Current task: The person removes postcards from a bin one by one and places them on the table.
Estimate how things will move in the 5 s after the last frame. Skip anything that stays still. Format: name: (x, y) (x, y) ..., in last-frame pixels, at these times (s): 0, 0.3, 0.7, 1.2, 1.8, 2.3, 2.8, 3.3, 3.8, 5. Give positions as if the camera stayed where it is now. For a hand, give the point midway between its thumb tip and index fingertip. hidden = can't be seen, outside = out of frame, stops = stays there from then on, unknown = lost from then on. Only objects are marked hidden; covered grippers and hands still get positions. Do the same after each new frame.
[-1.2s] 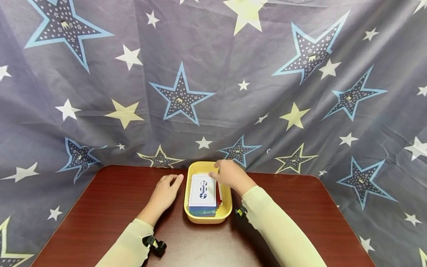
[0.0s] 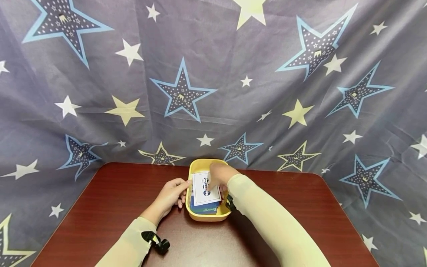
white postcard with dark drawing: (206, 188) (207, 184) (217, 175) (244, 171) (245, 183) (243, 187) stops
blue postcard with four lines of text: (206, 205) (206, 205) (206, 205) (206, 205) (206, 205) (206, 205) (206, 205) (206, 205) (206, 205) (203, 192)
right hand: (205, 183) (209, 177) (218, 170) (246, 170) (246, 182) (246, 186) (245, 187) (244, 187) (237, 175) (202, 185)

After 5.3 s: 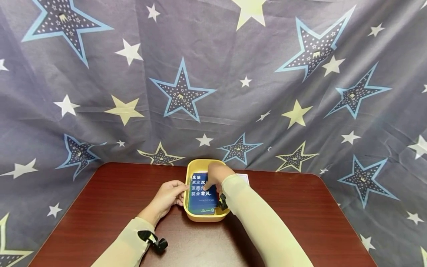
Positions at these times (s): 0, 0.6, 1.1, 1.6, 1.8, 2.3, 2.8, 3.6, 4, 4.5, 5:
blue postcard with four lines of text: (203, 191) (206, 182) (215, 178) (234, 172) (241, 171) (243, 183) (242, 186) stops
right hand: (203, 186) (206, 172) (215, 171) (236, 167) (243, 168) (245, 180) (245, 184) (246, 180) (235, 171) (210, 165) (201, 179)

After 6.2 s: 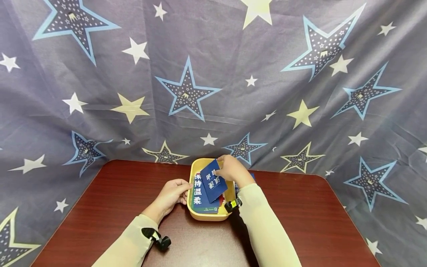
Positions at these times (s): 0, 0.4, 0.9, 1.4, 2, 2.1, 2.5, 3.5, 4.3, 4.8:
blue postcard reading 浪漫自由: (213, 180) (227, 174) (245, 169) (250, 181) (249, 187) stops
blue postcard reading 保持温柔: (204, 193) (204, 193) (204, 193) (204, 193) (204, 193) (204, 193) (204, 193) (204, 193) (207, 191) (210, 185)
right hand: (211, 165) (226, 162) (245, 161) (250, 173) (250, 182) (250, 183) (250, 180) (213, 168) (203, 182) (207, 169)

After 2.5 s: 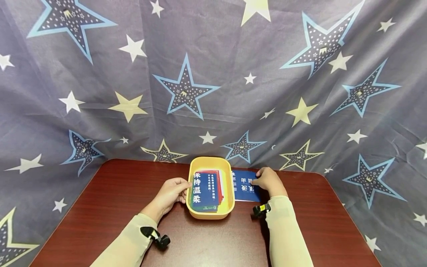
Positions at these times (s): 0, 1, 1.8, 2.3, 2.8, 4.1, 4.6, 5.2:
blue postcard reading 保持温柔: (206, 189) (206, 189) (206, 189) (209, 184) (228, 172) (249, 183) stops
right hand: (249, 178) (212, 167) (202, 180) (206, 168) (229, 160) (252, 176) stops

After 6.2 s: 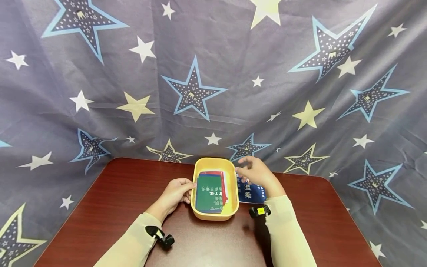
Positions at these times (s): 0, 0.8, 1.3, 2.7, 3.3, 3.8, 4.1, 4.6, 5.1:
green postcard with white text: (209, 192) (209, 193) (209, 193) (252, 173) (265, 182) (262, 186) (263, 187) (262, 188) (265, 190)
right hand: (231, 166) (204, 173) (206, 181) (250, 161) (263, 171) (260, 177) (260, 179) (260, 180) (253, 172)

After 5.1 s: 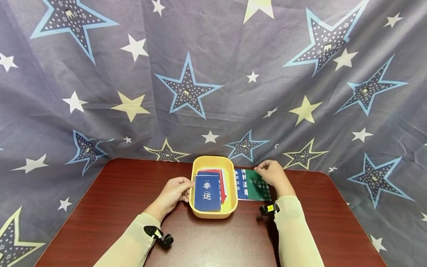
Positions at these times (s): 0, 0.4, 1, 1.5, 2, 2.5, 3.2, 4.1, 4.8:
blue postcard reading 幸运: (207, 192) (207, 192) (207, 193) (209, 192) (213, 185) (233, 175) (262, 174) (261, 185) (261, 185)
right hand: (251, 169) (230, 166) (205, 174) (205, 185) (208, 167) (232, 160) (262, 163) (262, 176) (261, 179)

